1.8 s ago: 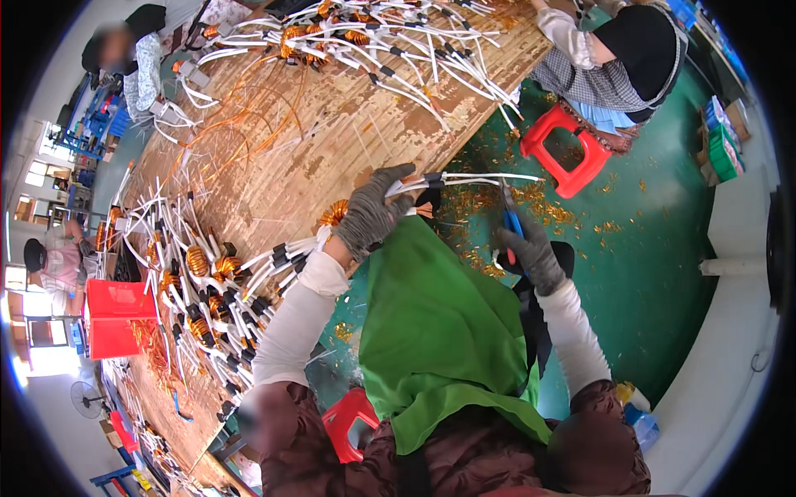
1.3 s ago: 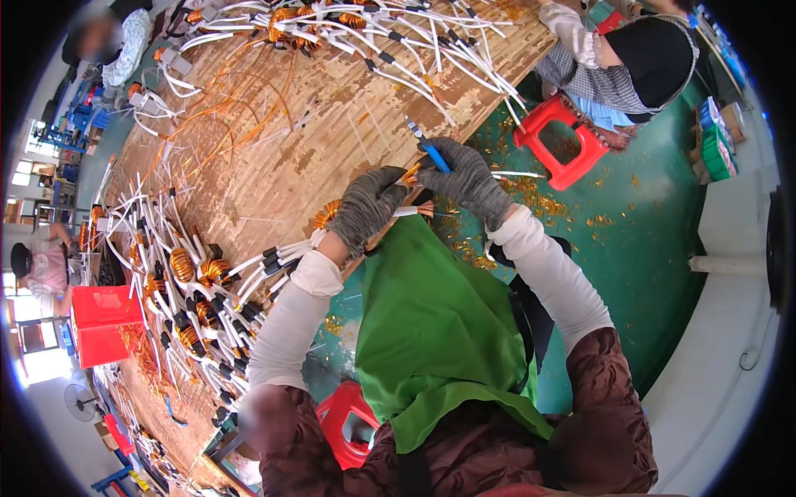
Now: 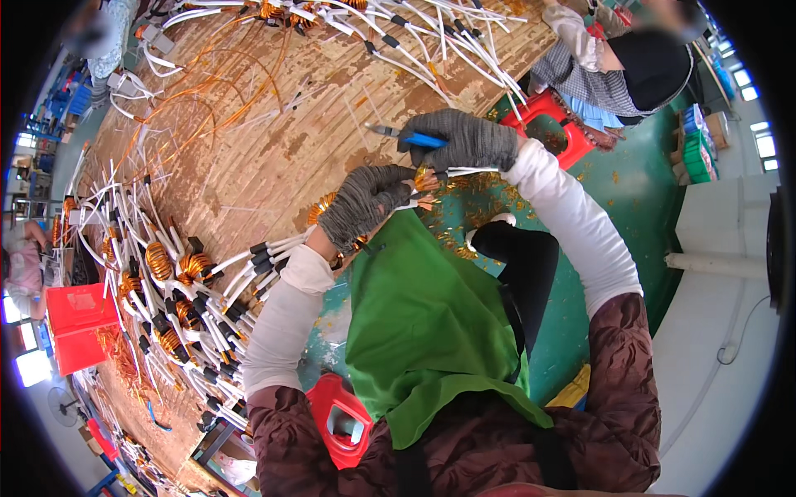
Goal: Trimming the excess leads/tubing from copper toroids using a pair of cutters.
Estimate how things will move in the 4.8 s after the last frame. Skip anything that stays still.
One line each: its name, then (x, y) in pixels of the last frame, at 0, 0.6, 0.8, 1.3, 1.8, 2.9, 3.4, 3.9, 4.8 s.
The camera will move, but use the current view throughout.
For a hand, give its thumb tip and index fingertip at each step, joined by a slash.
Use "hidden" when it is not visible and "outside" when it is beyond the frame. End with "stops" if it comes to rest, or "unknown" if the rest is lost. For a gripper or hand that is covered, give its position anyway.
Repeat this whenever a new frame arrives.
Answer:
blue-handled cutters: (417, 139) (446, 96) (499, 136) (458, 174) (439, 176) (564, 195) (477, 221) (453, 222) (497, 245)
copper toroid with white leads: (326, 210) (344, 231) (347, 229) (352, 227) (351, 227) (342, 225) (339, 225) (340, 222) (342, 214)
left hand: (412, 188)/(413, 180) (406, 161)/(410, 162) (400, 157)/(403, 156) (402, 162)/(406, 152) (405, 162)/(410, 154) (396, 170)/(398, 157) (395, 179)/(398, 155) (393, 174)/(390, 157) (423, 253)/(424, 243)
right hand: (428, 166)/(407, 150) (451, 125)/(433, 95) (501, 159)/(487, 120) (487, 193)/(471, 139) (470, 190)/(468, 154) (569, 204)/(564, 177) (482, 237)/(484, 201) (467, 238)/(435, 217) (492, 270)/(488, 235)

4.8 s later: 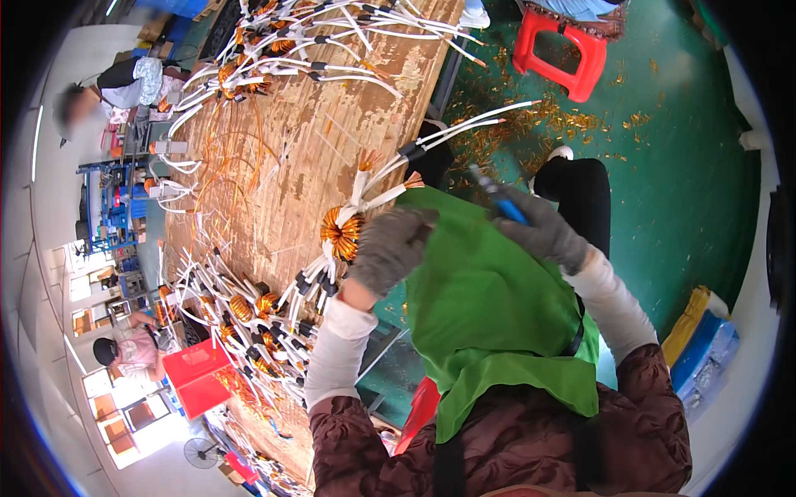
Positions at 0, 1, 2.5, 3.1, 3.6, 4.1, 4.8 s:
blue-handled cutters: (504, 203) (414, 185) (430, 187) (407, 173) (407, 167) (436, 187) (417, 189)
left hand: (432, 237)/(431, 226) (368, 185)/(372, 169) (370, 171)/(369, 157) (373, 171)/(374, 154) (376, 165)/(379, 156) (392, 174)/(392, 162) (366, 167)/(362, 156)
right hand: (503, 232)/(495, 193) (428, 197)/(415, 152) (445, 196)/(427, 153) (418, 177)/(401, 138) (417, 172)/(397, 141) (442, 203)/(429, 187) (413, 189)/(400, 181)

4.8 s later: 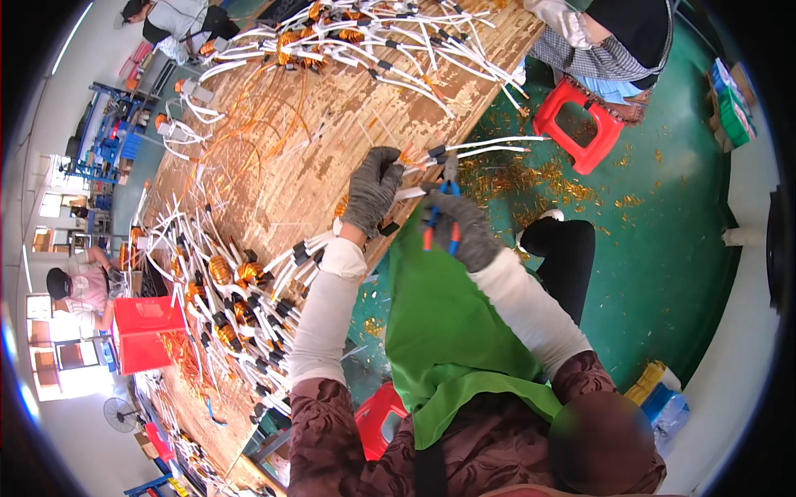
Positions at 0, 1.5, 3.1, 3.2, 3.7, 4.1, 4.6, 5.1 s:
blue-handled cutters: (445, 196) (426, 155) (515, 154) (527, 162) (507, 288) (500, 284) (505, 280) (506, 280)
copper toroid with white leads: (347, 207) (356, 214) (357, 208) (360, 206) (363, 224) (361, 212) (324, 154) (283, 182)
left hand: (398, 166)/(397, 155) (420, 187)/(415, 174) (435, 170)/(425, 164) (437, 169)/(427, 165) (364, 204)/(342, 157) (382, 239)/(341, 192) (334, 190)/(304, 135) (285, 176)/(296, 156)
right hand: (443, 195)/(431, 186) (417, 166)/(422, 165) (501, 148)/(489, 146) (518, 153)/(503, 151) (500, 290)/(494, 276) (493, 289)/(490, 286) (497, 282)/(493, 275) (507, 284)/(496, 272)

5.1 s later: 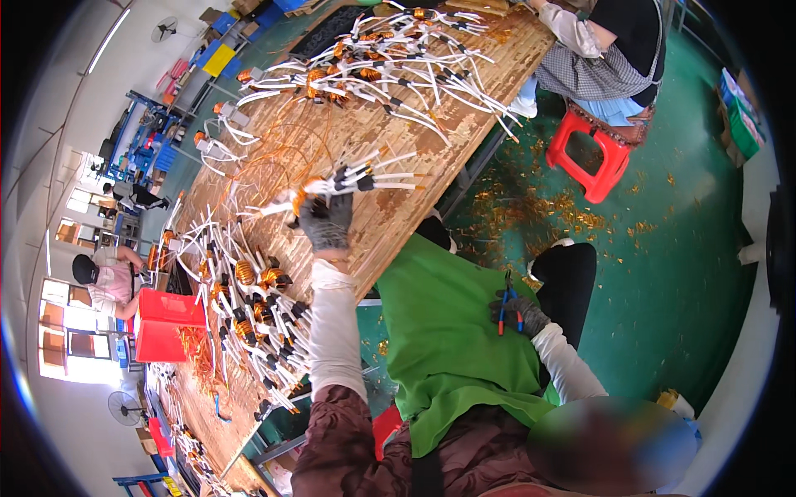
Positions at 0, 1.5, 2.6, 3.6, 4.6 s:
blue-handled cutters: (509, 302) (520, 305) (483, 227) (445, 209) (452, 223)
copper toroid with white leads: (306, 199) (352, 211) (346, 204) (345, 209) (346, 211)
left hand: (308, 195)/(319, 179) (423, 198)/(416, 189) (421, 196)/(429, 192) (420, 196)/(427, 189) (441, 214)/(435, 205)
right hand: (508, 305)/(500, 294) (524, 294)/(520, 285) (479, 245)/(482, 214) (442, 227)/(450, 199) (450, 243)/(449, 228)

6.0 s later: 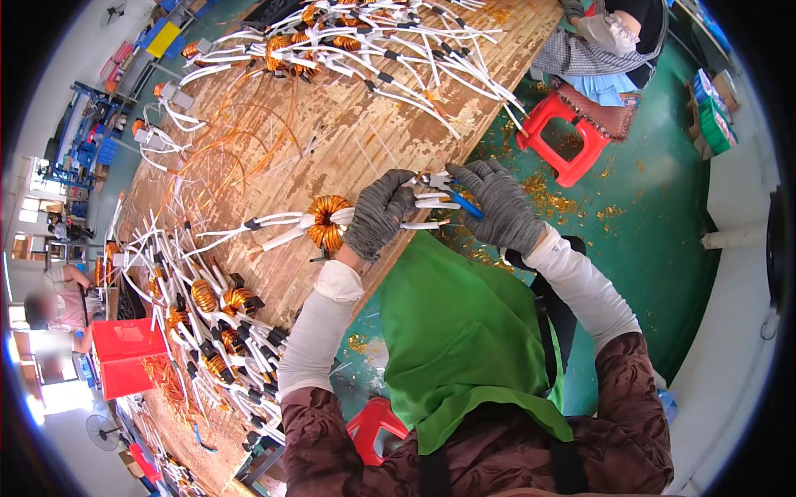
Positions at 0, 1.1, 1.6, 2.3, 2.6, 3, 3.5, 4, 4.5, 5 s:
blue-handled cutters: (458, 196) (448, 200) (452, 196) (544, 210) (540, 221) (476, 209) (462, 210) (463, 196) (466, 213) (464, 189)
left hand: (407, 190)/(415, 180) (405, 193)/(413, 186) (421, 199)/(422, 196) (427, 220)/(421, 210) (433, 223)/(433, 216) (424, 193)/(428, 187) (422, 192)/(425, 187) (424, 197)/(432, 197) (429, 199)/(430, 193) (427, 208)/(431, 208)
right hand: (470, 211)/(459, 167) (458, 228)/(441, 183) (464, 217)/(444, 181) (543, 219)/(529, 188) (539, 243)/(531, 214) (488, 222)/(478, 180) (475, 234)/(455, 207) (472, 205)/(455, 165) (470, 235)/(458, 200) (474, 196)/(443, 169)

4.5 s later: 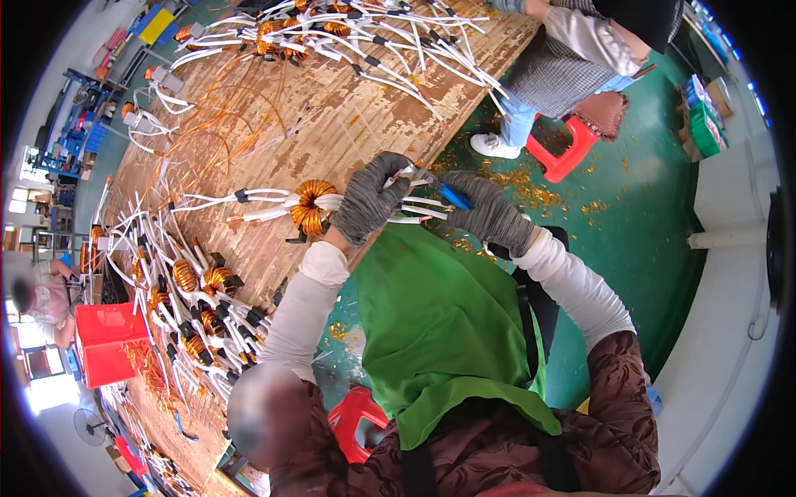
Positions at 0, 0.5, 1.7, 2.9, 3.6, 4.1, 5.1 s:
blue-handled cutters: (448, 194) (446, 171) (491, 268) (453, 233) (461, 241) (467, 250) (466, 237)
left hand: (411, 179)/(412, 174) (409, 186)/(413, 189) (435, 216)/(440, 200) (437, 200)/(439, 191) (444, 218)/(443, 202) (452, 230)/(448, 208) (447, 199)/(447, 175)
right hand: (451, 216)/(439, 181) (456, 179)/(426, 150) (493, 272)/(485, 262) (453, 251)/(450, 223) (464, 258)/(457, 232) (462, 272)/(459, 238) (465, 253)/(474, 222)

